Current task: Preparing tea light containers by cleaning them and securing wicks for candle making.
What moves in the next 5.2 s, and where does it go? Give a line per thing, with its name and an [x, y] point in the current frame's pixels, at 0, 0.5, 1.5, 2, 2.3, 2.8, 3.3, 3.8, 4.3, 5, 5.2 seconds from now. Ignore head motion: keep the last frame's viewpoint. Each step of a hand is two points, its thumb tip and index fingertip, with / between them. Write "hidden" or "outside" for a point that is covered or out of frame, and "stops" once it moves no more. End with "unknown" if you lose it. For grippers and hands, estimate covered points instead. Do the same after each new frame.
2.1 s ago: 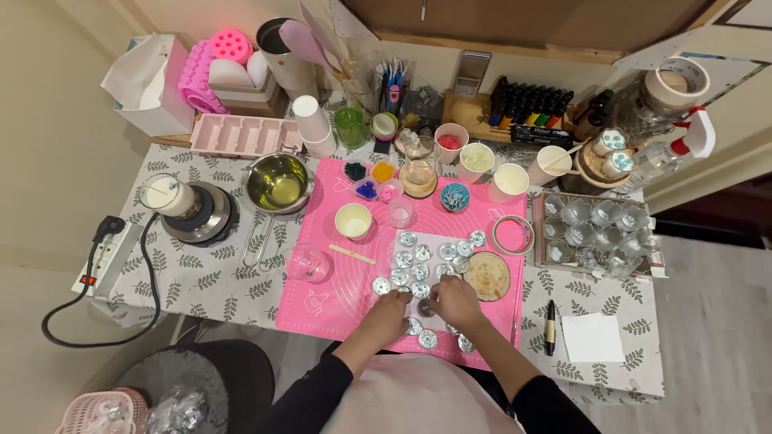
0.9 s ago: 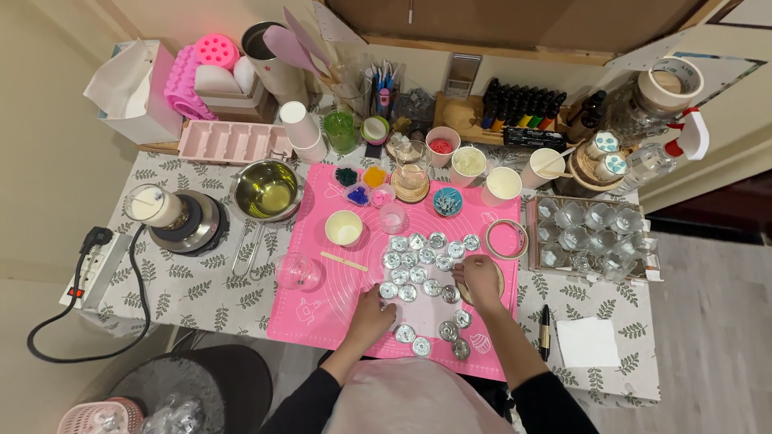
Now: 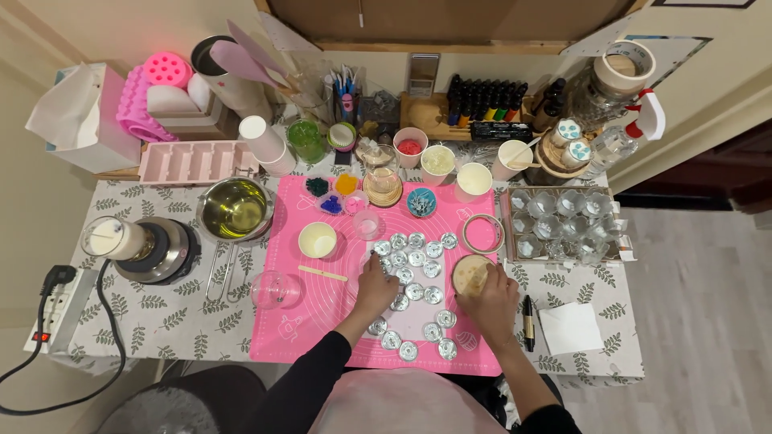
round wood slice coaster: [473, 276] [479, 279] [473, 277] [497, 275] [491, 290] [482, 289] [475, 291] [494, 304] [496, 305] [487, 295] [473, 305]
white paper cup: [317, 240] [317, 240] [326, 237] [327, 263] [328, 280] stops
glass beaker: [382, 180] [382, 180] [382, 180] [382, 180] [387, 179] [384, 175] [407, 100] [439, 101] [442, 103] [428, 106] [428, 106]
left hand: [393, 278]/[373, 253] [400, 272]/[377, 244] [340, 255]/[312, 211] [369, 263]/[337, 212] [386, 198]/[353, 152] [393, 179]/[373, 123] [400, 115]/[380, 42] [443, 115]/[426, 67] [449, 104]/[426, 67] [349, 217]/[355, 181] [350, 217]/[352, 180]
right hand: [463, 298]/[491, 266] [459, 282]/[470, 274] [461, 294]/[487, 266] [476, 299]/[519, 263] [489, 285]/[513, 278] [462, 301]/[493, 268] [461, 269]/[481, 252] [515, 297]/[527, 289] [493, 313]/[505, 299] [479, 309]/[498, 275] [478, 312]/[509, 278]

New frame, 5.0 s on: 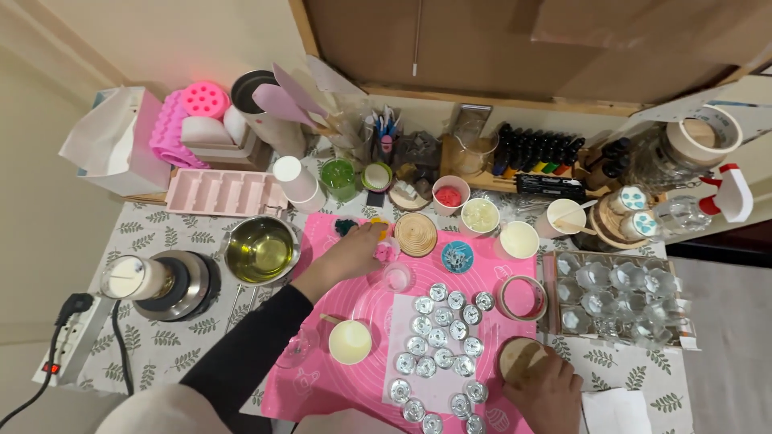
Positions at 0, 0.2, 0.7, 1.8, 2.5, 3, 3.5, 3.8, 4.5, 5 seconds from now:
round wood slice coaster: [522, 360] [502, 367] [493, 359] [423, 229] [409, 225] [414, 227] [415, 226] [406, 224] [407, 205] [407, 205]
small cup of green dye: [344, 225] [344, 225] [344, 225] [344, 225] [344, 225] [344, 225] [344, 225] [344, 225] [353, 217] [360, 211]
small cup of yellow dye: [379, 223] [379, 223] [379, 223] [379, 223] [379, 223] [379, 223] [379, 223] [379, 223] [384, 215] [392, 200]
left hand: [376, 265]/[384, 226] [377, 266]/[381, 225] [351, 252]/[351, 223] [387, 257]/[398, 218] [374, 260]/[384, 222] [382, 265]/[397, 221] [380, 257]/[398, 221] [359, 235]/[341, 205] [348, 221]/[339, 216] [346, 203]/[347, 204]
right hand: [514, 377]/[538, 343] [511, 378]/[548, 344] [489, 373]/[526, 338] [443, 235]/[453, 233] [426, 240]/[439, 238] [435, 237]/[435, 238] [433, 242]/[435, 240] [418, 241]/[418, 238] [398, 200]/[400, 206] [405, 191]/[405, 190]

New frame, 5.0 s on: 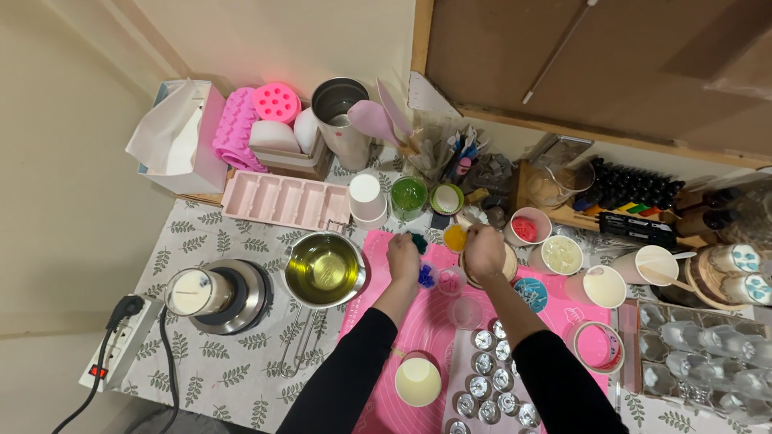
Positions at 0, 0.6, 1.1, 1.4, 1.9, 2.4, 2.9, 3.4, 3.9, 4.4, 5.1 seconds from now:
round wood slice coaster: [503, 263] [503, 263] [503, 263] [503, 263] [503, 263] [503, 263] [485, 262] [485, 266] [422, 313] [410, 306] [395, 298]
small translucent plastic cup: [464, 313] [464, 313] [464, 313] [464, 313] [459, 311] [451, 299] [406, 284] [391, 296] [383, 281] [405, 291] [394, 295]
small cup of blue dye: [426, 276] [423, 274] [419, 274] [419, 269] [417, 260] stops
small cup of pink dye: [449, 281] [444, 278] [443, 272] [443, 268] stops
left hand: [405, 235]/[402, 233] [414, 252]/[400, 235] [409, 271]/[408, 262] [407, 260]/[410, 254] [415, 266]/[395, 241] [457, 332]/[451, 283] [421, 322]/[401, 273] [403, 334]/[383, 284] [402, 326]/[380, 280] [414, 324]/[402, 284] [412, 345]/[403, 348]
right hand: [472, 230]/[470, 229] [451, 267]/[450, 261] [453, 254]/[455, 256] [458, 256]/[461, 255] [459, 339]/[453, 297] [456, 321]/[465, 284] [476, 268]/[515, 255] [497, 265]/[515, 264] [448, 314]/[443, 316] [443, 316]/[437, 313] [566, 417]/[560, 408]

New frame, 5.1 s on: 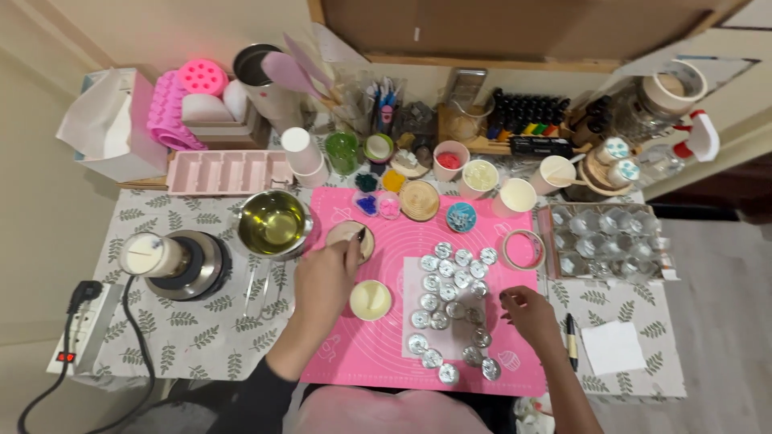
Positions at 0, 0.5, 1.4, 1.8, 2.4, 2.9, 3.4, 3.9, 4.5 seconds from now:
thin tape roll: [523, 250] [529, 250] [532, 305] [529, 297] stops
metal tea light cup: [490, 369] [490, 369] [490, 369] [498, 371] [495, 330] hidden hidden hidden hidden
left hand: [355, 246]/[350, 253] [433, 289]/[431, 286] [468, 355]/[463, 328] [451, 395]/[414, 329] [461, 375]/[432, 315] [475, 352]/[439, 300] [467, 330]/[424, 303] [456, 321]/[425, 295] [348, 229]/[312, 194]
right hand: [502, 295]/[499, 292] [521, 270]/[521, 262] [541, 326]/[545, 317] [499, 397]/[511, 363] [494, 343]/[507, 325] [475, 370]/[467, 372] [475, 346]/[470, 347] [484, 338]/[479, 344] [413, 178]/[422, 160]

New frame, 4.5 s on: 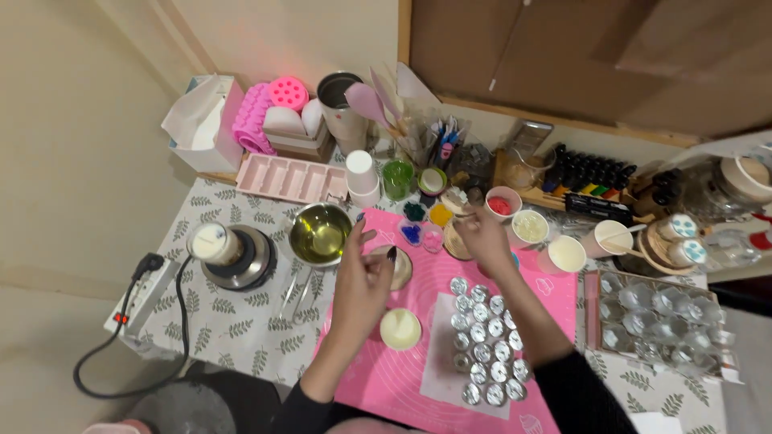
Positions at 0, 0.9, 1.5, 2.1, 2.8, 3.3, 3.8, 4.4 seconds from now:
white tissue: [627, 398] [627, 398] [627, 398] outside [653, 400] [614, 359] [596, 357] [518, 350]
black and gold pen: outside outside outside outside outside [615, 422] [618, 404] [523, 363]
left hand: [387, 263]/[361, 222] [371, 245]/[349, 203] [390, 243]/[379, 207] [466, 280]/[456, 231] [525, 331]/[537, 313] [550, 355]/[554, 345] [536, 355]/[538, 343] [464, 350]/[464, 334]
right hand: [456, 223]/[468, 208] [439, 143]/[444, 119] [450, 186]/[460, 169] outside [655, 423]/[645, 403] [595, 393]/[595, 389] [619, 408]/[607, 399] [524, 364]/[508, 349]

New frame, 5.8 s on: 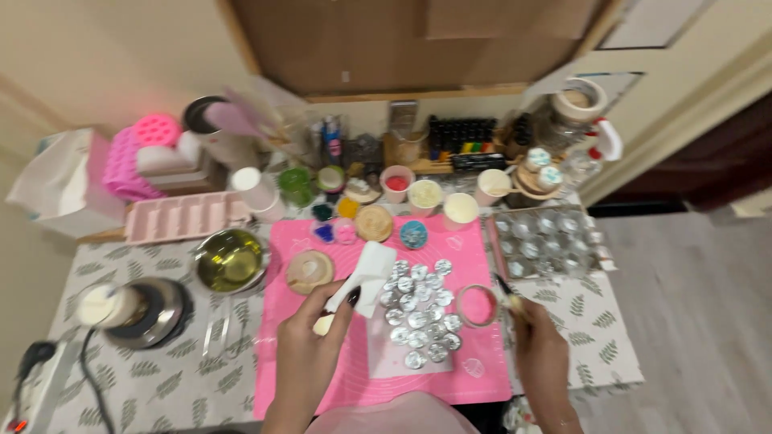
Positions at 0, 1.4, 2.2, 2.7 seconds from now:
white tissue: [367, 276] [309, 294] [333, 255] [386, 266]
left hand: [351, 304]/[350, 289] [291, 322]/[288, 285] [312, 282]/[313, 246] [365, 289]/[367, 256]
right hand: [515, 314]/[523, 306] [362, 120]/[365, 115] [411, 182]/[419, 184] [483, 207]/[487, 201]

